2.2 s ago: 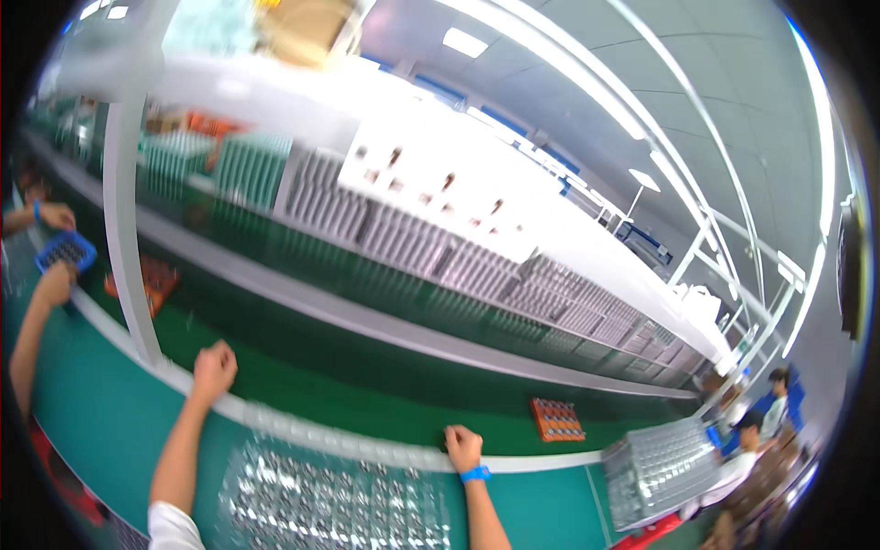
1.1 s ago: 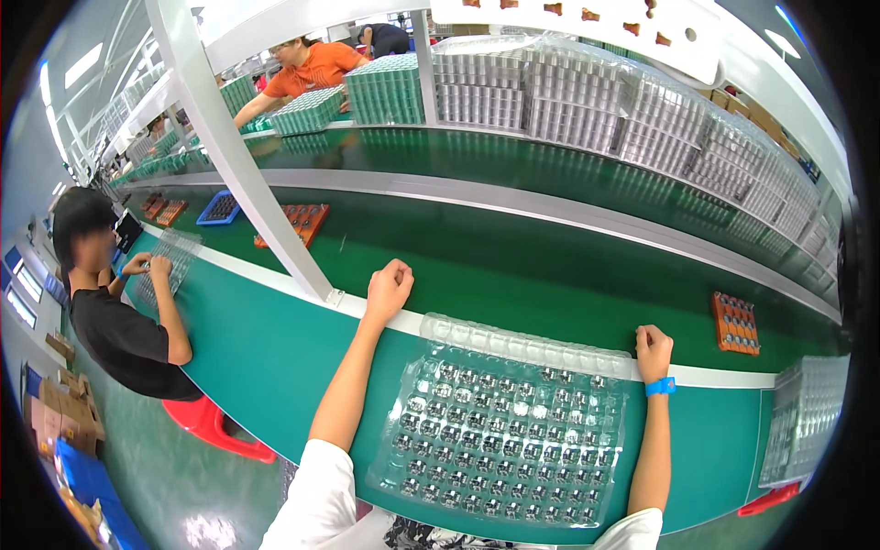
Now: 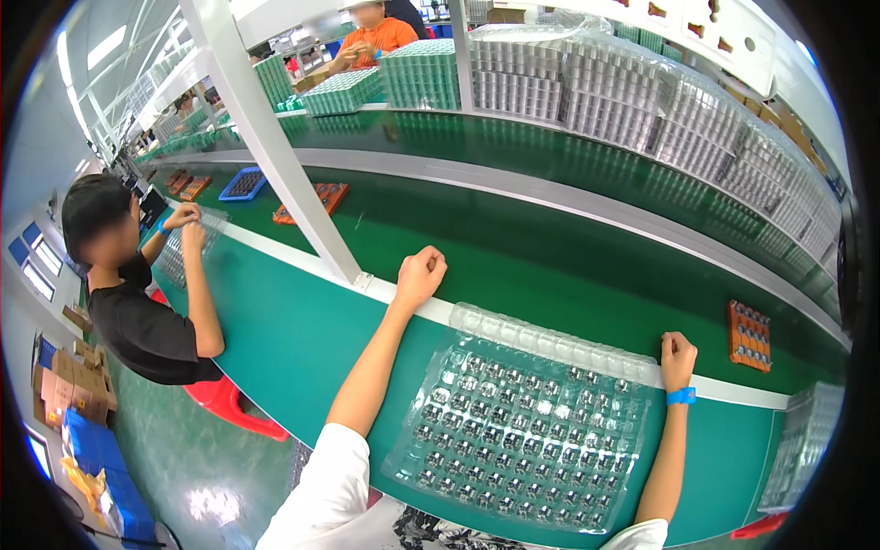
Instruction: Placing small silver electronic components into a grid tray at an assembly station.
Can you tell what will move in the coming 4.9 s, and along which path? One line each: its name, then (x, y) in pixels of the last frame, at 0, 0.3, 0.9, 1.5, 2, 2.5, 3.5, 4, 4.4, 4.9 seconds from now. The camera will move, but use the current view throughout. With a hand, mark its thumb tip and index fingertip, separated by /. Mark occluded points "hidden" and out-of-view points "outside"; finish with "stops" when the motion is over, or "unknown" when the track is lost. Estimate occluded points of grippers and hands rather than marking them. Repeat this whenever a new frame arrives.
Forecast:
left hand: (441, 259)/(438, 261) (436, 257)/(434, 259) (431, 253)/(429, 258) (431, 254)/(429, 259) (434, 253)/(432, 257) (435, 256)/(433, 259) (401, 443)/(409, 428) (412, 421)/(422, 412) (406, 416)/(421, 401) (421, 382)/(427, 378)
right hand: (668, 334)/(667, 340) (663, 333)/(662, 338) (663, 330)/(663, 334) (661, 332)/(660, 336) (664, 330)/(664, 333) (664, 331)/(664, 336) (661, 378)/(660, 369) stops

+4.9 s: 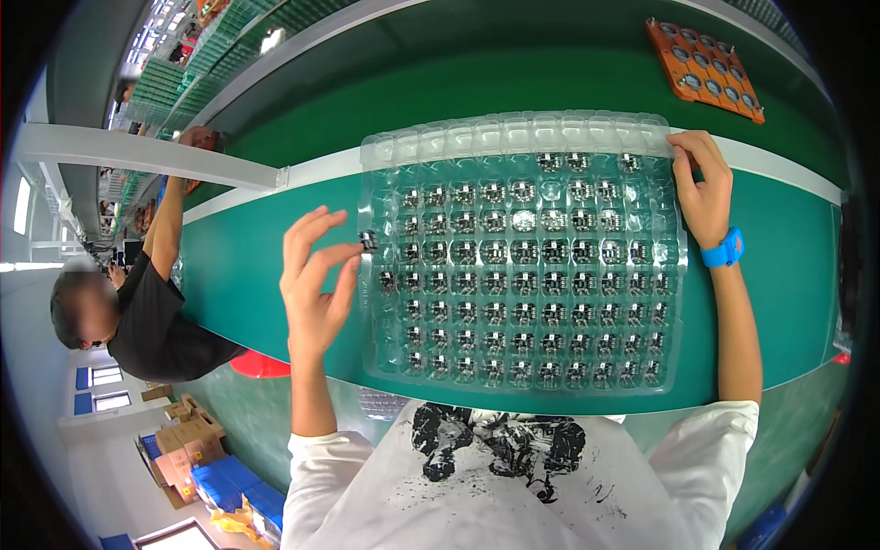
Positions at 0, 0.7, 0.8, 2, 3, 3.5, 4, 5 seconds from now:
small silver electronic component: (369, 242) (406, 190) stops
small silver electronic component: (388, 282) (388, 282) (388, 282) (385, 278) (336, 197) (331, 196) (328, 197) (322, 199)
small silver electronic component: (628, 162) (628, 162) (628, 162) (606, 164) (567, 174) hidden hidden (608, 30)
left hand: (355, 257)/(356, 250) (394, 203)/(395, 193) (398, 208)/(399, 200) (385, 299)/(382, 290) (324, 188)/(335, 185) (313, 198)/(329, 188) (283, 191)/(301, 199) (306, 203)/(315, 203)
right hand: (681, 151)/(675, 140) (680, 150)/(673, 140) (680, 149)/(672, 140) (620, 167)/(619, 162) (604, 150)/(605, 149) (558, 170)/(558, 165) (519, 179)/(524, 169) (640, 65)/(638, 59)

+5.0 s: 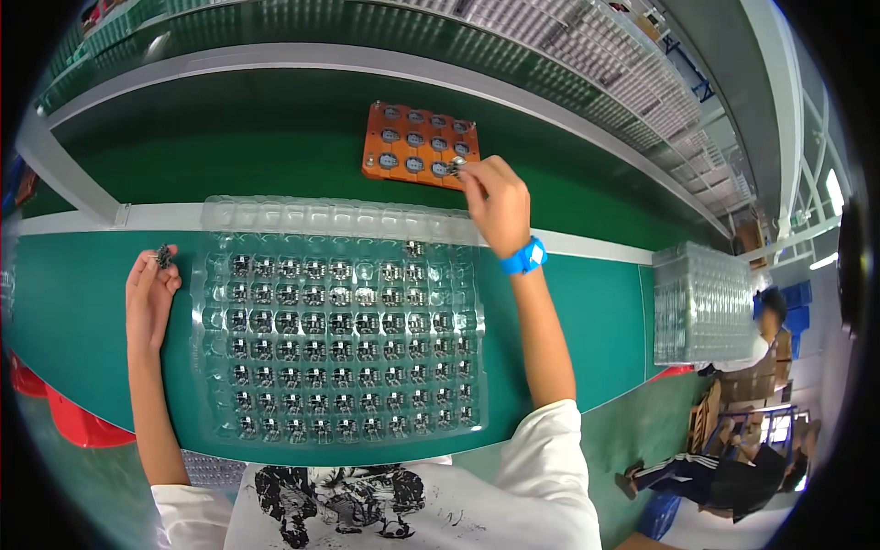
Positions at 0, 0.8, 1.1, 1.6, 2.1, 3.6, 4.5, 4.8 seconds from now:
orange grid tray: (421, 144) (421, 144) (421, 144) (421, 144) (421, 144) (421, 144) (421, 144) (308, 131)
small silver electronic component: (165, 256) (177, 258) (180, 257) (183, 258) (322, 155) (271, 152) stops
small silver electronic component: (455, 165) (397, 166) (363, 167) stops
small silver electronic component: hidden hidden (423, 168) (405, 169) (385, 166) (385, 166) hidden hidden
small silver electronic component: (414, 249) (414, 249) (414, 249) (414, 249) (413, 247) (410, 251) (327, 162) (295, 153)
left hand: (150, 257)/(157, 258) (161, 260)/(167, 263) (164, 260)/(170, 263) (166, 259)/(171, 261) (310, 159)/(310, 152) (283, 129)/(284, 126) (223, 144)/(227, 140) (222, 144)/(227, 141)
right hand: (468, 175)/(468, 171) (430, 163)/(428, 163) (448, 162)/(443, 167) (430, 167)/(434, 159) (422, 252)/(419, 247) (415, 254)/(415, 253) (331, 177)/(330, 170) (295, 152)/(295, 149)

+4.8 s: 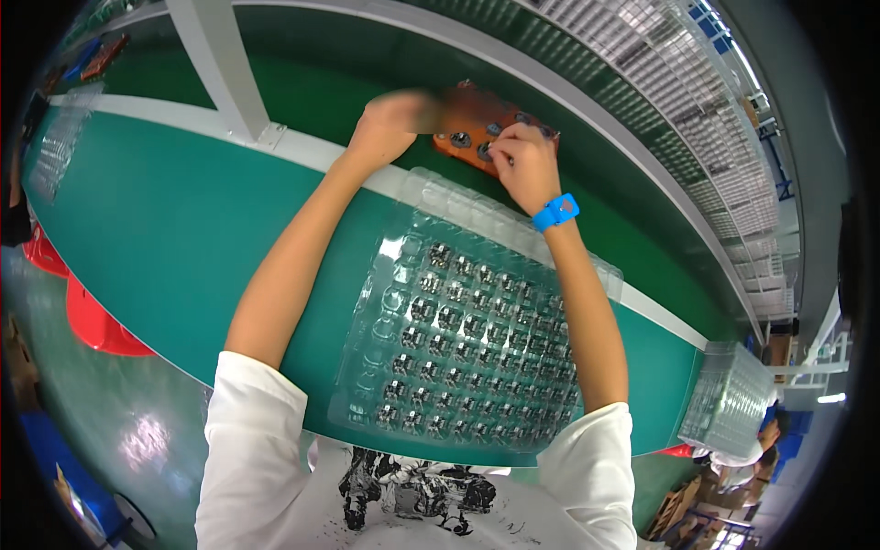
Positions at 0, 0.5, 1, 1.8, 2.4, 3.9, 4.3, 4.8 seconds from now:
orange grid tray: (492, 131) (486, 124) (477, 122) (542, 147) (541, 146) (514, 128) (504, 123) (492, 124)
small silver electronic component: (487, 150) (468, 145) (529, 158) stops
small silver electronic component: hidden hidden hidden (591, 180) (540, 134) (464, 100) stops
left hand: (414, 108)/(417, 106) (414, 112)/(417, 106) (411, 101)/(415, 97) (487, 130)/(492, 134) (471, 101)/(477, 103) (469, 98)/(475, 100) (466, 94)/(472, 95) (451, 74)/(451, 69)
right hand: (492, 151)/(493, 148) (475, 147)/(475, 147) (486, 187)/(488, 179) (589, 188)/(588, 183) (553, 142)/(548, 139) (524, 142)/(526, 132) (506, 144)/(508, 143) (503, 273)/(506, 265)

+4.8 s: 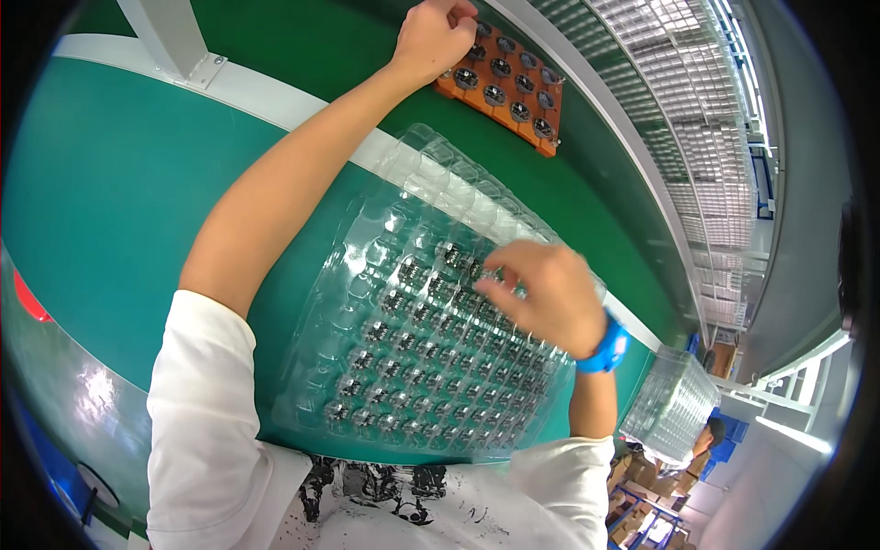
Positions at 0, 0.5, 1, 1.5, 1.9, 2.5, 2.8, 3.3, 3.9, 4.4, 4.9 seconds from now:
orange grid tray: (500, 82) (499, 73) (497, 71) (486, 63) (475, 57) (464, 48) (475, 53) (494, 82) (499, 96) (490, 90) (484, 93)
small silver electronic component: (452, 256) (458, 252) (456, 260) (534, 70) (525, 71) (515, 65) (539, 119) stops
left hand: (469, 16)/(471, 10) (451, 6)/outside (457, 2)/outside outside outside outside outside (461, 6)/(452, 14) (459, 15)/(460, 27) (452, 12)/(448, 29) (450, 13)/(450, 26)
right hand: (492, 270)/(497, 261) (452, 276)/(463, 274) (475, 284)/(479, 280) (542, 71)/(541, 71) (533, 69)/(536, 72) (520, 64)/(526, 65) (545, 62)/(542, 60) (553, 78)/(553, 75) (549, 93)/(548, 91) (549, 96)/(550, 93) (536, 110)/(540, 107)

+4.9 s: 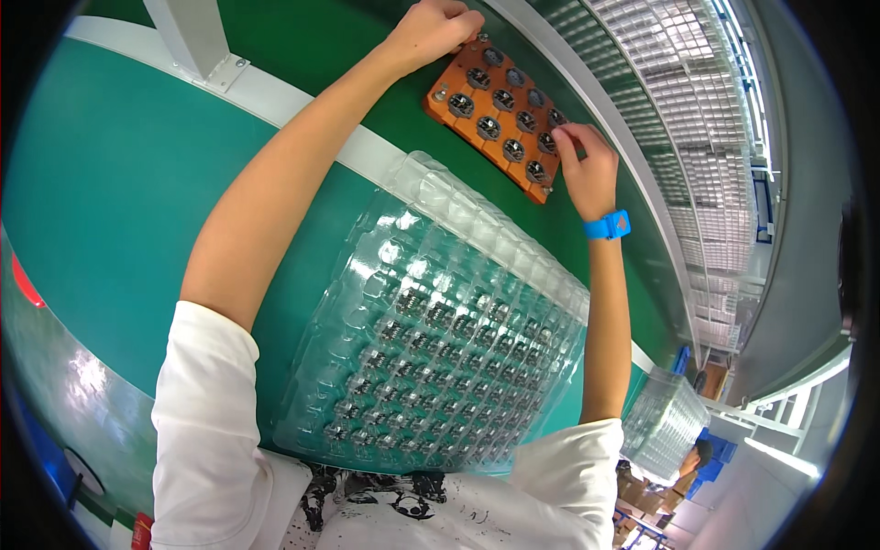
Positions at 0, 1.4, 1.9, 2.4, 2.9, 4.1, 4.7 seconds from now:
orange grid tray: (500, 111) (522, 124) (553, 147) (557, 159) (555, 160) (551, 159) (545, 151)
small silver electronic component: (498, 311) (509, 327) (611, 168) (553, 97) (552, 97) stops
left hand: (474, 20)/(471, 34) (488, 12)/(467, 34) (510, 49)/(502, 68) (518, 65)/(508, 88) (518, 66)/(509, 89) (513, 63)/(502, 83) (500, 56)/(488, 72)
right hand: (559, 136)/(562, 133) (512, 355)/(516, 351) (622, 184)/(623, 179) (563, 93)/(564, 92) (563, 98)/(563, 100) (574, 117)/(571, 115) (535, 318)/(537, 313)

